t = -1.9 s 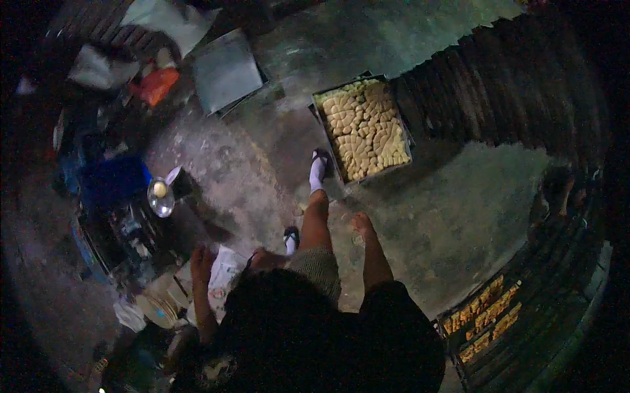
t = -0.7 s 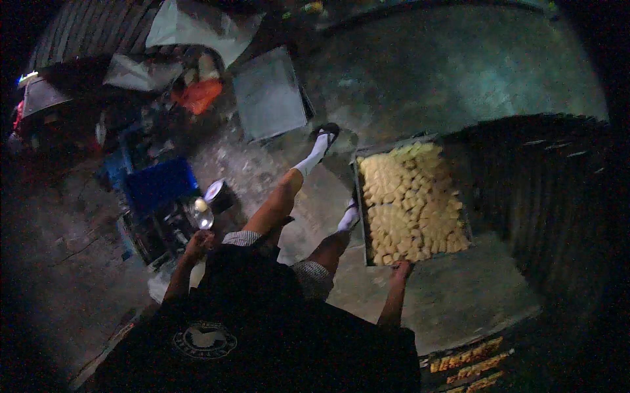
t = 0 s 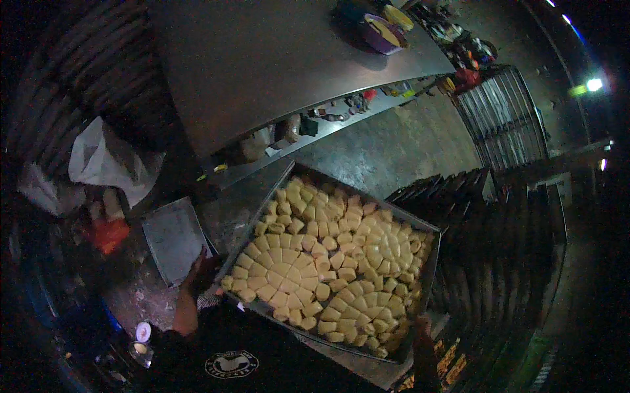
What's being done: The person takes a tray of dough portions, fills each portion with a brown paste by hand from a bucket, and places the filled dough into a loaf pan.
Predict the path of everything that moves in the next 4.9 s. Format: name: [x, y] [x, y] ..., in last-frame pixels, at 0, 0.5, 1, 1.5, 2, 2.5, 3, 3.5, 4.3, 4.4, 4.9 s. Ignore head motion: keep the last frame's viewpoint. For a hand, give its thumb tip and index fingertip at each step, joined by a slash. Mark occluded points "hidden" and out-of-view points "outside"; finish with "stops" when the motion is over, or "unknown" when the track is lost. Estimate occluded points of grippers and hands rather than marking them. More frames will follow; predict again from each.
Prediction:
metal tray of dough portions: [330, 263] [326, 240] [329, 249] [326, 263] [318, 265] [329, 250] [337, 258] [316, 245] [344, 253] stops
small black bag: hidden hidden [398, 134] [398, 134] [398, 134] [398, 134] [398, 134] [398, 134] [419, 164] [419, 155] [407, 134]
left hand: [205, 254]/[222, 261] [240, 217]/[220, 192] [257, 200]/[248, 176] [279, 187]/[273, 172] [258, 188]/[255, 181] [266, 178]/[265, 162] [270, 187]/[267, 172] [253, 172]/[247, 155] [403, 191]/[416, 155] [399, 177]/[414, 146] [369, 139]/[404, 110]
right hand: [412, 315]/[412, 312] [376, 307]/[377, 302] [367, 315]/[370, 310] [373, 332]/[377, 326] [356, 333]/[361, 326] [367, 321]/[370, 313] [370, 329]/[374, 319] [410, 304]/[408, 297] [427, 185]/[432, 169] [420, 180]/[426, 162] [404, 161]/[408, 144]

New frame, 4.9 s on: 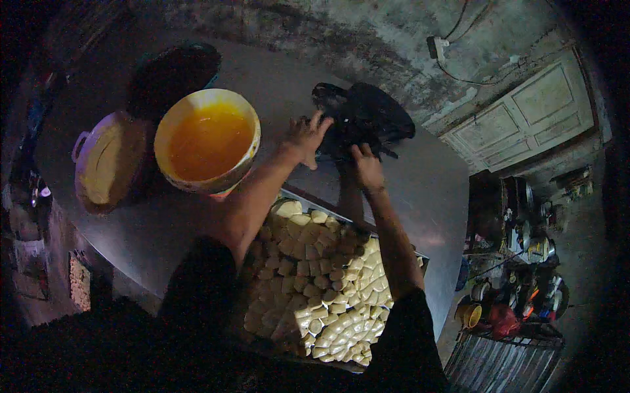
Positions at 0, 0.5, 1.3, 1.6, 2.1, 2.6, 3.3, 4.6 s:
metal tray of dough portions: [320, 283] [320, 283] [320, 283] [320, 284] [324, 287] [325, 293] [343, 303] [343, 303]
small black bag: [349, 133] [308, 124] [303, 123] [312, 146] stops
dark tray of loaf pans: [470, 227] [470, 227] [470, 227] [470, 227] [470, 227] [470, 227] [470, 227] outside
left hand: [310, 165]/[330, 119] [258, 132]/[301, 100] [256, 113]/[297, 91] [248, 190]/[270, 156] [215, 317]/[203, 304] [225, 312]/[217, 292] [151, 330]/[155, 317] outside
right hand: [356, 163]/[353, 145] [306, 144]/[308, 133] [418, 303]/[422, 299] [384, 349]/[384, 344] [393, 342]/[389, 333] [400, 338]/[400, 331] outside outside

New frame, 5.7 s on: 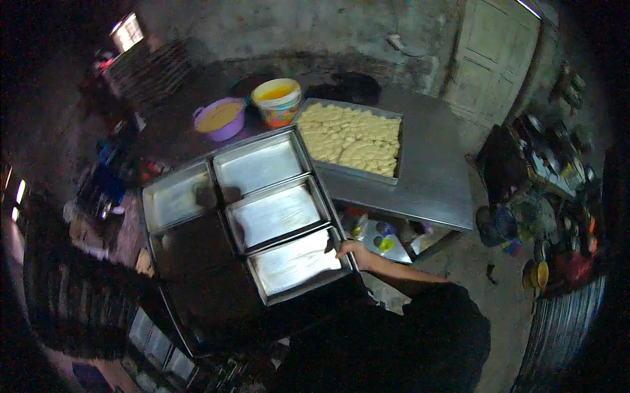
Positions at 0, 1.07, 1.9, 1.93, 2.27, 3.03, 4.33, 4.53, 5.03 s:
metal tray of dough portions: [349, 140] [340, 136] [342, 139] [341, 140] [345, 137] [328, 132] stops
dark tray of loaf pans: [246, 236] [457, 199] [444, 160] [444, 159] [442, 161] [441, 156] stops
single dough portion: hidden hidden hidden hidden hidden [311, 159] [295, 170] [268, 173] [250, 145]
left hand: [251, 329]/[253, 325] [332, 175]/[327, 164] [331, 179]/[326, 175] [330, 180]/[325, 176] [334, 177]/[328, 171] [334, 178]/[329, 173] [298, 172]/[299, 168] [268, 173]/[269, 172] [254, 150]/[251, 145]
right hand: [338, 257]/[332, 252] [460, 276]/[455, 276] [439, 216]/[433, 218] [439, 213]/[435, 215] [431, 201]/[444, 219] [435, 192]/[447, 201] [302, 172]/[302, 165] [295, 154]/[294, 154] [305, 100]/[308, 111]

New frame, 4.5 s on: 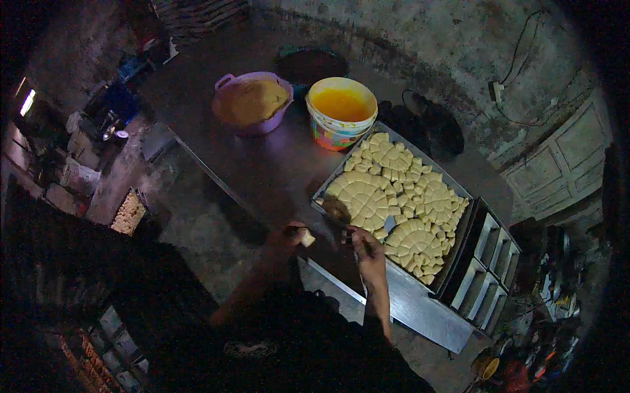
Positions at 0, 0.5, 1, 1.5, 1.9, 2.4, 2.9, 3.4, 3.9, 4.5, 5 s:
white printed bucket of yellow liquid: [341, 112] [341, 112] [346, 110] [340, 102] [341, 101] [336, 107] [201, 174] [191, 283] [272, 268] [278, 239] [281, 232]
single dough portion: [306, 237] [288, 168] stops
left hand: [304, 232]/[305, 228] [292, 174]/[290, 166] [230, 171]/[226, 164] [202, 187]/[198, 180] [199, 229]/[193, 221] [210, 298]/[201, 295] [205, 341]/[198, 336] [208, 360]/[203, 354] [215, 382]/[211, 377] [217, 382]/[214, 379] [227, 382]/[223, 378]
right hand: [354, 236]/[351, 229] [386, 136]/[379, 146] [395, 129]/[411, 146] [373, 124]/[395, 139] [359, 95]/[371, 103] [374, 52]/[364, 58] [252, 37]/[243, 75] [235, 293]/[241, 291] [288, 285]/[291, 279] [306, 246]/[308, 245] [283, 258]/[284, 250]

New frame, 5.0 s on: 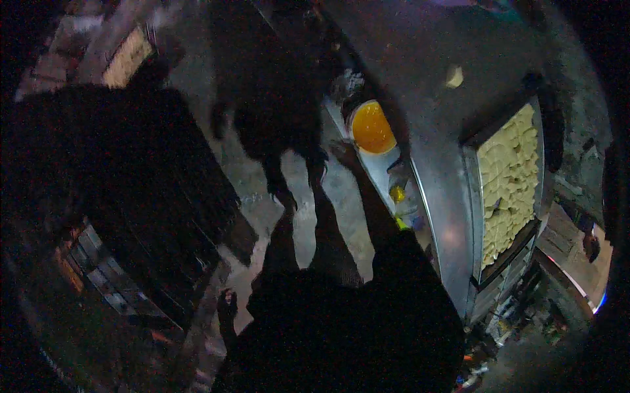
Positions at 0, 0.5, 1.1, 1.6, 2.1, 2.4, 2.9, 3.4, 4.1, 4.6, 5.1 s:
teal basin of brown paste: outside outside outside outside outside outside outside [500, 2] outside [495, 8] outside
left hand: [235, 293]/[230, 287] [245, 188]/[241, 179] outside outside outside outside [252, 4]/[266, 6] outside outside outside outside
right hand: [334, 149]/[338, 138] [364, 165]/[346, 144] [483, 34]/[474, 25] [490, 34]/[479, 31] [483, 71]/[469, 60] [466, 91]/[456, 82] [529, 42]/[523, 37] [522, 49]/[518, 47] [515, 44]/[516, 41] [525, 69]/[525, 66] [514, 213]/[510, 204]

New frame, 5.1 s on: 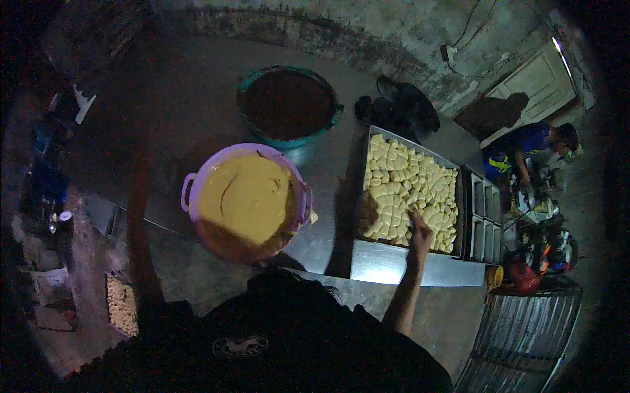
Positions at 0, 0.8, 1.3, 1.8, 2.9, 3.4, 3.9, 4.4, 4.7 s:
single dough portion: [314, 217] [312, 225] [311, 229] [426, 272] hidden [294, 191] [295, 121] [308, 162] [372, 228]
left hand: [142, 157]/[146, 148] [227, 291]/[221, 280] [303, 273]/[305, 260] [409, 274]/[415, 260] [446, 275]/[451, 258] [309, 216]/[262, 191] [271, 222]/[259, 206] [290, 211]/[291, 198] [353, 227]/[364, 220]
right hand: [417, 217]/[413, 211] [349, 224]/[344, 225] [312, 232]/[312, 225] [428, 281]/[429, 267] [419, 247]/[414, 225] [312, 185]/[296, 160] [303, 129]/[288, 115] [320, 147]/[312, 134] [389, 221]/[386, 206]

